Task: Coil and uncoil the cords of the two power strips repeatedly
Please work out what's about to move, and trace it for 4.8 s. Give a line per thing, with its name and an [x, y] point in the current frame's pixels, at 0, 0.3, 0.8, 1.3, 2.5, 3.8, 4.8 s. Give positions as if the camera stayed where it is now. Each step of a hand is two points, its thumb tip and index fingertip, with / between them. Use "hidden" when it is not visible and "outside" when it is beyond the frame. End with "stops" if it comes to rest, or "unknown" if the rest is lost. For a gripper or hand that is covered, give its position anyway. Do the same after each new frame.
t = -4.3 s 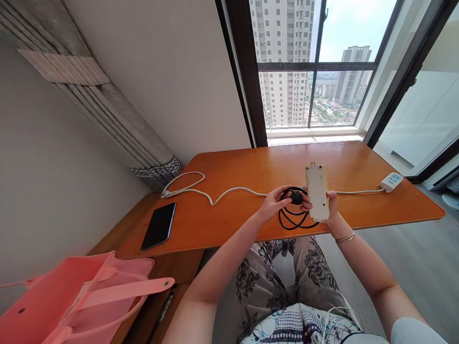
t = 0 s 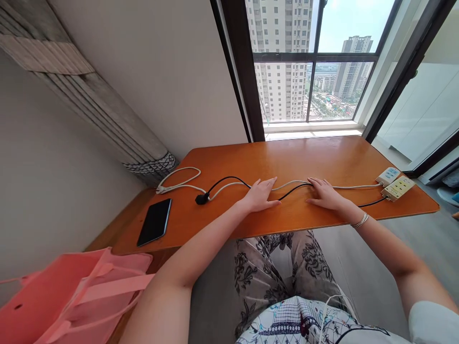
yellow power strip with black cord: [399, 188] [398, 189] [399, 189] [399, 190] [339, 191] [288, 213] [299, 210]
white and blue power strip with white cord: [388, 177] [388, 177] [380, 178] [375, 180] [324, 183] [276, 189] hidden
left hand: [279, 201]/[277, 179] [281, 191]/[277, 195] [281, 177]/[269, 185] [273, 174]/[267, 179] [321, 186]/[314, 178] [254, 167]/[255, 177] [256, 175]/[289, 172]
right hand: [306, 200]/[306, 179] [291, 188]/[287, 179] [295, 174]/[287, 168] [289, 152]/[289, 158] [283, 6]/outside [330, 154]/[332, 129] [269, 178]/[275, 180]

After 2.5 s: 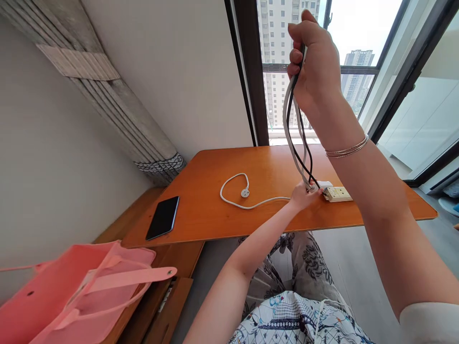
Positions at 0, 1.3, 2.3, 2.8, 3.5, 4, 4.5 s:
yellow power strip with black cord: [340, 194] [290, 215] [301, 210] [301, 210] [301, 213] [303, 212] [306, 212]
white and blue power strip with white cord: [325, 185] [279, 191] hidden hidden hidden hidden hidden
left hand: [322, 189]/[316, 182] [261, 168]/[261, 178] [264, 175]/[293, 174] [299, 189]/[294, 168] [303, 196]/[300, 168] [292, 170]/[293, 174] [291, 175]/[295, 179]
right hand: [293, 34]/[293, 18] [331, 159]/[333, 136] [275, 177]/[281, 180] [276, 161]/[284, 170] [293, 148]/[300, 162] [303, 154]/[291, 155] [292, 179]/[292, 180]

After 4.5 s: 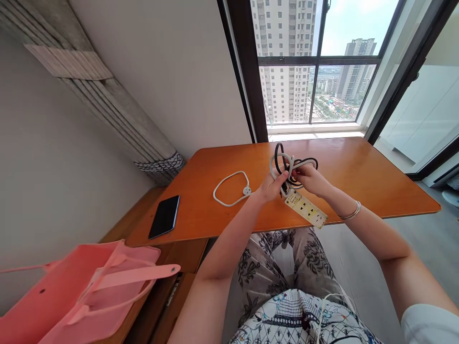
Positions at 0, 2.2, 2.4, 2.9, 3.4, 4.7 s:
yellow power strip with black cord: [306, 208] [294, 226] [295, 229] [307, 219] [311, 213] [299, 205]
white and blue power strip with white cord: hidden [304, 195] [308, 199] hidden hidden [317, 180]
left hand: [289, 171]/[294, 175] [300, 159]/[306, 161] [295, 159]/[302, 154] [291, 153]/[301, 156] [293, 145]/[299, 152] [303, 162]/[304, 141]
right hand: [291, 175]/[291, 176] [287, 169]/[280, 167] [290, 171]/[283, 171] [297, 162]/[296, 153] [305, 151]/[310, 141] [302, 134]/[298, 134]

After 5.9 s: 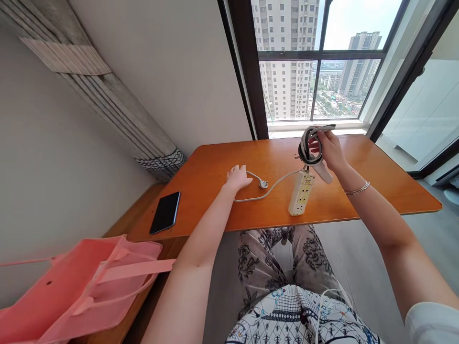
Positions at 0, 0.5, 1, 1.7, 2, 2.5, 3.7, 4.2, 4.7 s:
yellow power strip with black cord: [301, 193] [300, 196] [301, 196] [296, 179] [301, 174] [309, 182] [305, 186] stops
white and blue power strip with white cord: [322, 171] [326, 172] [327, 175] [317, 175] [320, 178] [332, 190] [327, 187] [315, 188] [317, 186]
left hand: [254, 175]/[250, 169] [258, 151]/[253, 151] [289, 150]/[285, 143] [313, 193]/[318, 180] [308, 195]/[314, 174] [313, 200]/[320, 183] [281, 170]/[306, 184] [290, 180]/[298, 186] [283, 187]/[286, 186]
right hand: [316, 125]/[309, 130] [306, 129]/[302, 137] [302, 128]/[299, 136] [317, 115]/[314, 129] [319, 114]/[314, 131] unknown

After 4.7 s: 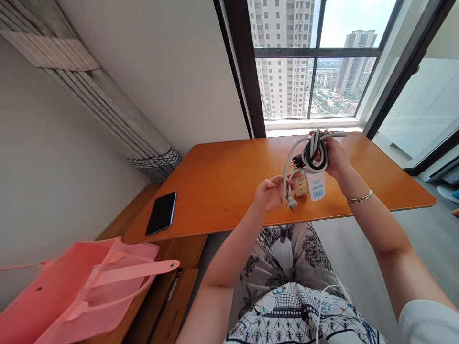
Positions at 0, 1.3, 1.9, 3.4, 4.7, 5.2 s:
white and blue power strip with white cord: [316, 183] [314, 177] [312, 178] [294, 182] hidden [205, 170]
left hand: [281, 185]/[285, 184] [305, 205]/[279, 161] [305, 204]/[283, 163] [284, 193]/[289, 177] unknown
right hand: [324, 122]/[309, 134] [320, 124]/[307, 131] [315, 127]/[301, 135] [316, 136]/[310, 139] [296, 176]/[296, 175] [296, 176]/[296, 176]

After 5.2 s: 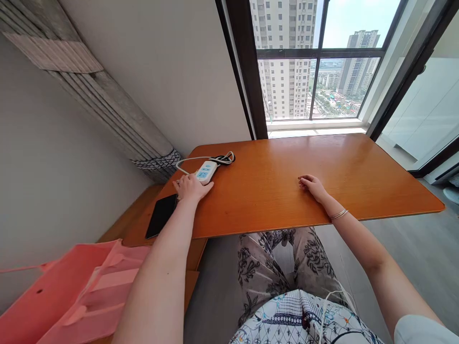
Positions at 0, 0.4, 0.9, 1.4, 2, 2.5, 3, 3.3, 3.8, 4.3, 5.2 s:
left hand: [214, 182]/[193, 173] [223, 187]/[204, 170] [277, 177]/[273, 166] [271, 174]/[272, 176] [270, 177]/[271, 174] [271, 178]/[272, 175] [272, 178]/[273, 175] stops
right hand: [299, 179]/[299, 179] [298, 179]/[298, 179] [307, 164]/[305, 174] [301, 173]/[300, 182] [299, 182]/[297, 183] stops

